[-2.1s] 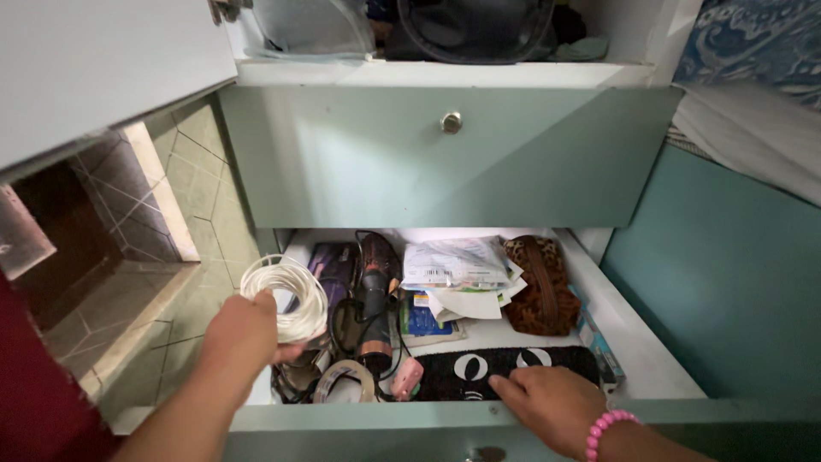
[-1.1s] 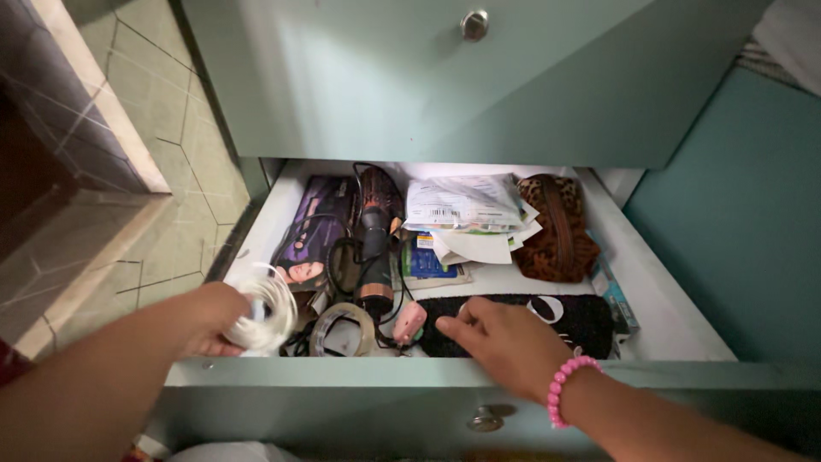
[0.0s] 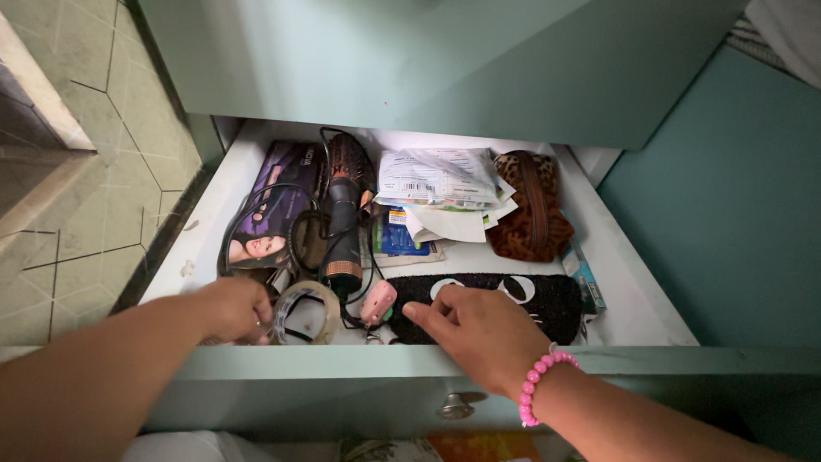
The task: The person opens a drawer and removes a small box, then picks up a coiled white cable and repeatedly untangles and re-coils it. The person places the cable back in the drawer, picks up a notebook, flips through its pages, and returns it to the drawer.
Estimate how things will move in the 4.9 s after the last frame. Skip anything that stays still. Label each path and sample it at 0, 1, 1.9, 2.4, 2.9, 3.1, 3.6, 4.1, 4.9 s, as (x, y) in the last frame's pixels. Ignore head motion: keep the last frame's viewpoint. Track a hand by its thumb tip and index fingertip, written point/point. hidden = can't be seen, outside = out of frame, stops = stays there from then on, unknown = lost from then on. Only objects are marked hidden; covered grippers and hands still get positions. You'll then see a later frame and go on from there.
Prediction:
orange exercise notebook: hidden hidden hidden hidden hidden (527, 453) (584, 195) (439, 237) (460, 284)
left hand: (266, 333)/(264, 322) (298, 298)/(300, 294) (384, 288)/(370, 291) (443, 407)/(445, 388) (407, 338)/(419, 314) (377, 302)/(397, 270) (295, 156)/(395, 138) (281, 181)/(289, 191) (387, 164)/(412, 208)
right hand: (410, 312)/(446, 334) (415, 314)/(447, 335) (455, 266)/(445, 294) (457, 265)/(451, 297) (459, 264)/(450, 296) (467, 256)/(448, 293) (488, 240)/(435, 275) (525, 168)/(480, 192) (521, 159)/(437, 207)

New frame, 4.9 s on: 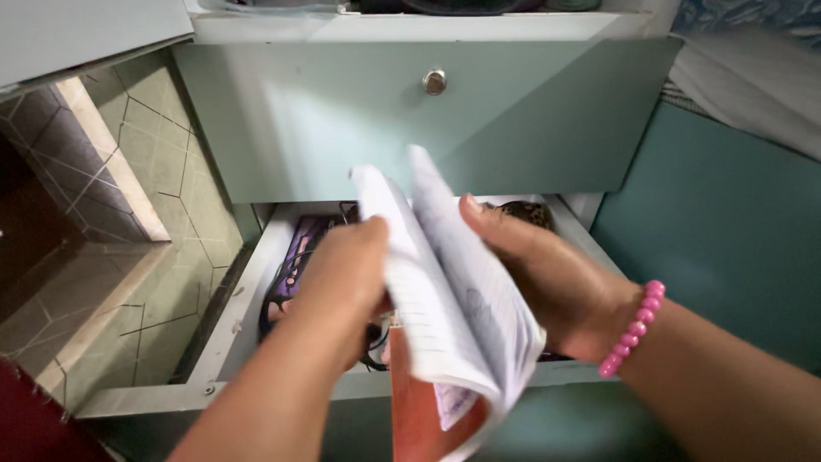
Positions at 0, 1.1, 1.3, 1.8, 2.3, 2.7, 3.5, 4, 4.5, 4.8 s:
orange exercise notebook: (449, 308) (447, 319) (427, 319) (487, 315) (474, 327) (465, 334) (421, 321) (423, 323) (442, 326) (496, 326)
left hand: (387, 224)/(410, 254) (319, 248)/(359, 273) (370, 218)/(396, 258) (392, 254)/(420, 281) (364, 268)/(391, 293) (349, 271)/(375, 290) (296, 247)/(317, 264) (300, 251)/(321, 273) (315, 255)/(343, 285) (406, 262)/(418, 277)
right hand: (475, 212)/(427, 251) (534, 218)/(493, 250) (432, 237)/(408, 240) (553, 194)/(485, 249) (560, 265)/(522, 293) (554, 265)/(520, 295) (549, 285)/(525, 291) (552, 285)/(530, 291) (554, 302)/(532, 303) (561, 302)/(526, 292)

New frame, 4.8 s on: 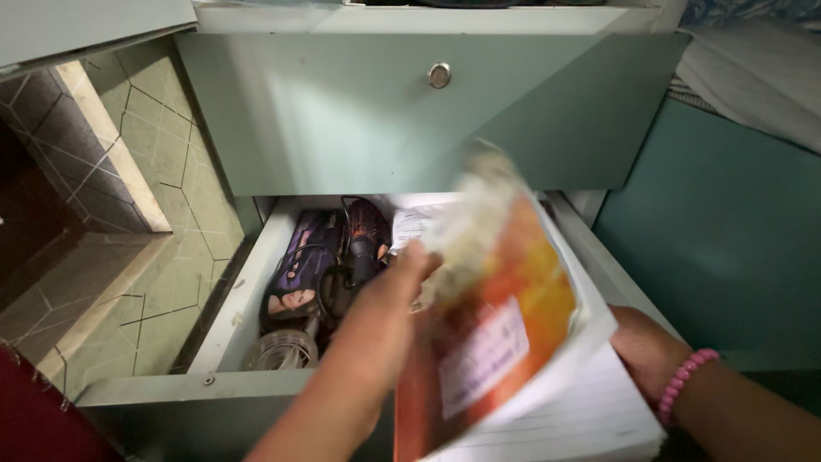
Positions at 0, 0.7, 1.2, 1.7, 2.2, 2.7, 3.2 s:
orange exercise notebook: (500, 327) (438, 309) (423, 246) (429, 226) (426, 233) stops
left hand: (409, 261)/(421, 276) (362, 296)/(376, 299) (348, 317)/(341, 325) (345, 318)/(341, 327) (347, 302)/(343, 305) (403, 412)/(396, 386) (384, 403)/(393, 347)
right hand: (566, 303)/(530, 293) (505, 294)/(488, 311) (484, 257)/(476, 254) (474, 224)/(474, 231) (444, 275)/(453, 265) (496, 406)/(483, 360) (488, 375)/(477, 340)

